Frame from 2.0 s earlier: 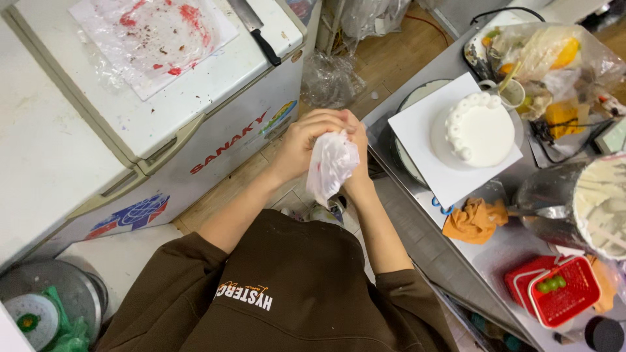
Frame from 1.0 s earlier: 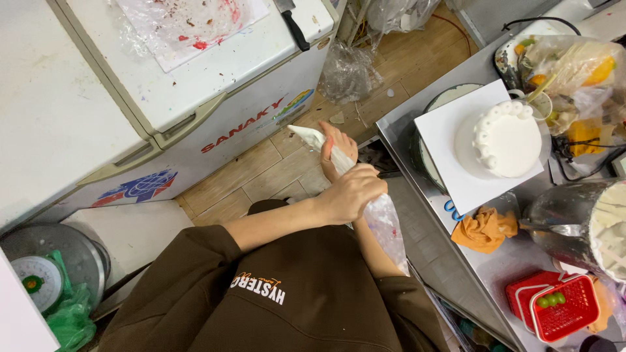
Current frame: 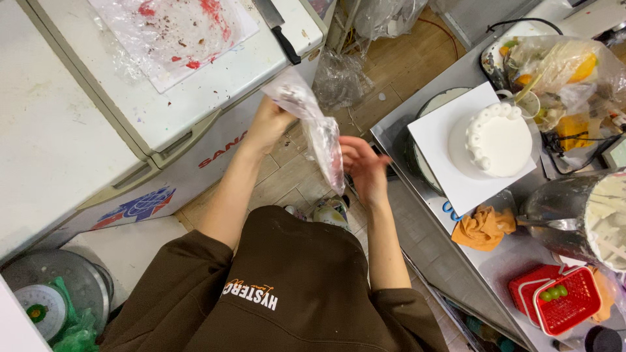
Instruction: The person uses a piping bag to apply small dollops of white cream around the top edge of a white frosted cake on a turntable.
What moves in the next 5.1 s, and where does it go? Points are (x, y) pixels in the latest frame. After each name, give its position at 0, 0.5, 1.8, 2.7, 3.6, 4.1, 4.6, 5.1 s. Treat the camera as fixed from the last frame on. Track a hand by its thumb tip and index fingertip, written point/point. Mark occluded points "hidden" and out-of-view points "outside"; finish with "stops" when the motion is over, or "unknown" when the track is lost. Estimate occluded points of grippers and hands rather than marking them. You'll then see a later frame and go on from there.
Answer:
clear plastic piping bag: (315, 132) (328, 127) (322, 154) (460, 200) (525, 192) (524, 190) (549, 198) (609, 229)
white spatula: (620, 237) (620, 237) (620, 237) (620, 237) (570, 231) (574, 214) outside outside
left hand: (304, 109)/(309, 103) (311, 126)/(316, 130) (232, 133)/(288, 121) (464, 190)/(469, 194) (545, 194)/(525, 193) (546, 198)/(526, 196) (582, 214)/(563, 205) outside
right hand: (373, 159)/(343, 148) (337, 142)/(330, 144) (402, 187)/(351, 166) (607, 238)/(608, 226) (570, 231)/(567, 237) (573, 212)/(560, 216) outside outside

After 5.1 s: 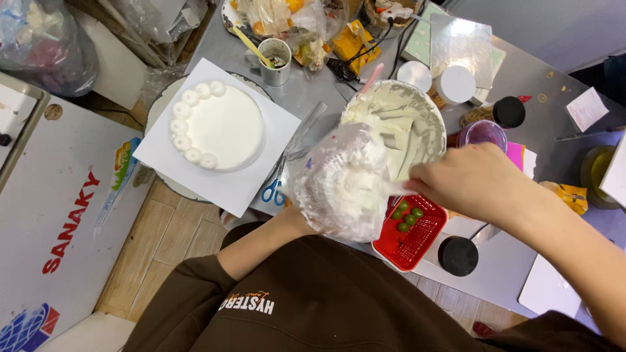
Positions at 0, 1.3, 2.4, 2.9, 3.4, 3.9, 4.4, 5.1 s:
clear plastic piping bag: (340, 184) (261, 166) (277, 157) (302, 147) (322, 145) (289, 179) (164, 207) outside
white spatula: (383, 187) (410, 137) (395, 141) (365, 164) (496, 154) (413, 142) (349, 133) (349, 133)
crumpled orange cloth: (309, 206) (309, 206) (309, 206) (309, 206) (309, 206) (309, 206) (309, 206) (315, 189)
left hand: (372, 197)/(374, 167) (270, 151)/(282, 126) (300, 145)/(300, 111) (326, 155)/(321, 121) (327, 162)/(320, 123) (303, 180)/(297, 131) (158, 206)/(154, 139) outside
right hand: (413, 186)/(430, 181) (437, 133)/(424, 119) (443, 156)/(436, 162) (435, 179)/(411, 161) (532, 200)/(526, 174) (388, 170)/(337, 174) (310, 228)/(306, 212) (321, 185)/(334, 188)

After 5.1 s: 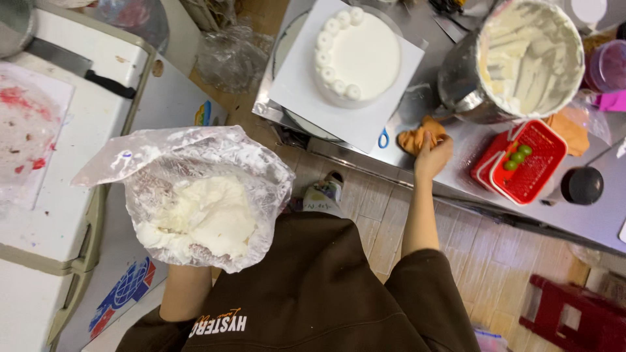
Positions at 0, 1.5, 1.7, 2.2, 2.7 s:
clear plastic piping bag: (203, 200) (203, 201) (197, 202) (217, 183) (241, 130)
crumpled orange cloth: (421, 137) (424, 137) (425, 141) (411, 164) (411, 164)
left hand: (189, 200)/(162, 132) (201, 203)/(161, 120) (193, 211)/(150, 125) (223, 214)/(154, 112) (75, 259)/outside
right hand: (428, 132)/(440, 135) (418, 145)/(424, 132) (429, 131)/(439, 136) (323, 210)/(329, 175) (274, 199)/(276, 165)

